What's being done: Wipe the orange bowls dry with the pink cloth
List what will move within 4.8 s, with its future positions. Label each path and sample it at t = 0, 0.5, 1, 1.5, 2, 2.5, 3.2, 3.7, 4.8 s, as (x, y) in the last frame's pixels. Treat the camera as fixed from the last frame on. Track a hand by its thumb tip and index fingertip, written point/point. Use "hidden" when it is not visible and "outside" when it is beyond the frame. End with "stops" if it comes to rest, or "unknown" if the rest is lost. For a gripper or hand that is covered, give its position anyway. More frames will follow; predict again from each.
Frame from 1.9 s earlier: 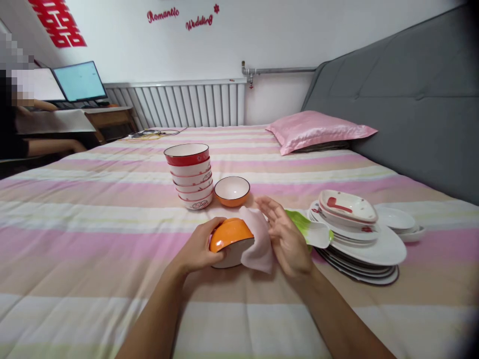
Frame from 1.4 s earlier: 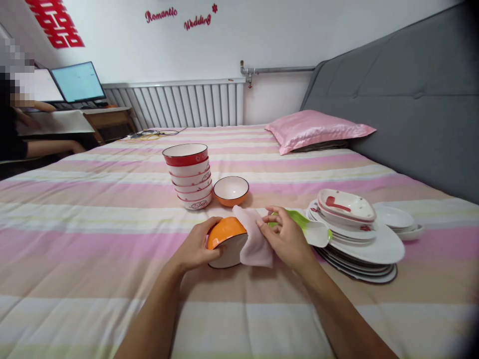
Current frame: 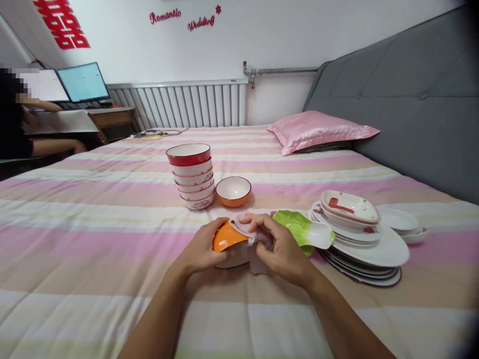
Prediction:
pink cloth: (254, 244) (255, 249) (255, 252) (248, 235) (257, 228) (257, 226) (260, 244) (252, 247) (254, 251)
left hand: (231, 250)/(235, 225) (233, 249)/(235, 228) (243, 258)/(240, 223) (243, 258)/(241, 229) (236, 280)/(240, 230) (225, 254)/(233, 228) (226, 258)/(235, 233) (225, 260)/(229, 219) (228, 261)/(239, 225)
right hand: (260, 245)/(247, 231) (250, 233)/(241, 224) (254, 248)/(249, 206) (258, 252)/(236, 221) (267, 242)/(242, 215) (258, 243)/(242, 214) (260, 250)/(235, 224) (250, 244)/(236, 220) (252, 257)/(229, 229)

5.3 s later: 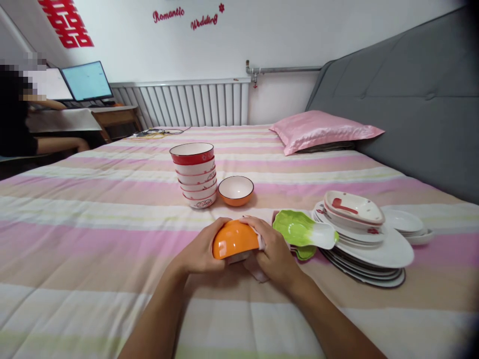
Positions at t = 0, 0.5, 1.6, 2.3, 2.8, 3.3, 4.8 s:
orange bowl: (236, 242) (230, 244) (228, 255) (226, 248) (224, 248) (229, 248) (229, 245)
pink cloth: (259, 255) (257, 242) (242, 253) (252, 244) (252, 245) (244, 241) (254, 238)
left hand: (224, 262)/(236, 228) (219, 274)/(228, 233) (222, 277)/(241, 234) (209, 274)/(229, 228) (200, 275)/(223, 226) (229, 282)/(238, 221) (208, 274)/(226, 226)
right hand: (260, 251)/(238, 221) (253, 248)/(239, 225) (246, 255)/(226, 234) (250, 254)/(233, 226) (250, 253)/(235, 227) (251, 248)/(237, 228) (250, 251)/(240, 225)

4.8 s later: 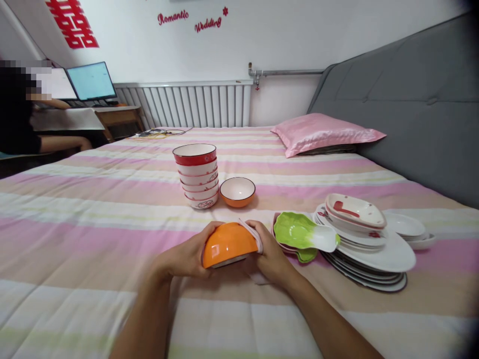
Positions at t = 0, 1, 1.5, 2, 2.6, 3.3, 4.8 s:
pink cloth: (255, 239) (248, 242) (248, 252) (253, 276) (256, 266) (251, 261) (259, 259)
left hand: (209, 275)/(228, 227) (225, 287)/(231, 220) (223, 275)/(237, 230) (217, 266)/(230, 231) (221, 264)/(228, 227) (237, 266)/(241, 227) (229, 265)/(242, 226)
right hand: (251, 252)/(242, 226) (259, 254)/(242, 224) (235, 268)/(229, 233) (252, 237)/(237, 223) (261, 243)/(247, 236) (264, 241)/(259, 249) (256, 226)/(243, 219)

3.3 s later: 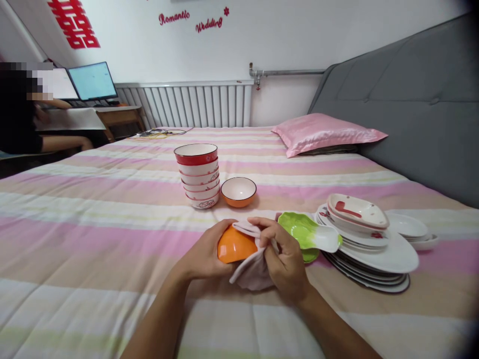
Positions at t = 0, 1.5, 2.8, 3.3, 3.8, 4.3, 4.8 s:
pink cloth: (253, 261) (261, 259) (257, 261) (251, 261) (242, 248) (256, 262) (253, 264)
left hand: (239, 266)/(243, 227) (231, 265)/(243, 226) (230, 264)/(243, 226) (229, 266)/(243, 228) (241, 267)/(243, 228) (228, 265)/(241, 228) (227, 267)/(242, 230)
right hand: (266, 241)/(262, 249) (258, 226)/(244, 219) (258, 226)/(242, 219) (255, 237)/(238, 224) (224, 287)/(204, 257) (258, 227)/(242, 220) (255, 235)/(240, 222)

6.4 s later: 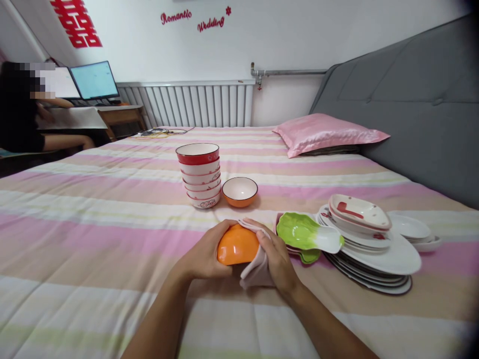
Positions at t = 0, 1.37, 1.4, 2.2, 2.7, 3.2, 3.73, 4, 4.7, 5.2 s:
orange bowl: (238, 245) (239, 244) (239, 244) (230, 247) (232, 248) (239, 244) (232, 249) (231, 235) (237, 245) (238, 245)
pink cloth: (257, 262) (257, 262) (258, 262) (242, 252) (243, 258) (261, 259) (247, 258) (243, 249) (253, 262) (259, 262)
right hand: (258, 231)/(243, 222) (261, 228)/(245, 220) (261, 227)/(245, 219) (238, 271)/(221, 247) (244, 259)/(228, 237) (262, 225)/(246, 220) (247, 255)/(232, 232) (227, 287)/(211, 260) (257, 237)/(240, 223) (261, 227)/(246, 220)

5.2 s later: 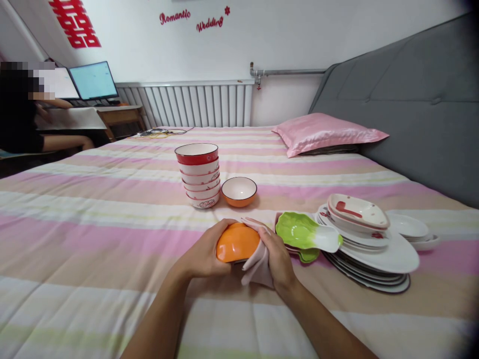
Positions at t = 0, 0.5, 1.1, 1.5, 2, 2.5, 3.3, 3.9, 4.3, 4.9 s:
orange bowl: (237, 244) (232, 233) (233, 247) (238, 243) (231, 248) (230, 233) (238, 243) (228, 251) (230, 232) (237, 244)
pink cloth: (258, 261) (242, 250) (245, 260) (262, 258) (244, 257) (242, 250) (258, 260) (241, 254) (241, 250) (257, 262)
left hand: (226, 265)/(241, 227) (237, 268)/(241, 227) (230, 264)/(243, 229) (227, 264)/(242, 227) (229, 266)/(243, 229) (239, 268)/(241, 226) (227, 264)/(240, 227) (231, 267)/(243, 230) (240, 268)/(241, 226) (227, 266)/(241, 228)
right hand: (260, 226)/(245, 220) (231, 275)/(216, 249) (249, 247)/(232, 229) (260, 224)/(246, 219) (245, 255)/(229, 234) (229, 277)/(213, 253) (261, 224)/(245, 217) (238, 265)/(224, 242) (228, 279)/(213, 253) (260, 226)/(243, 221)

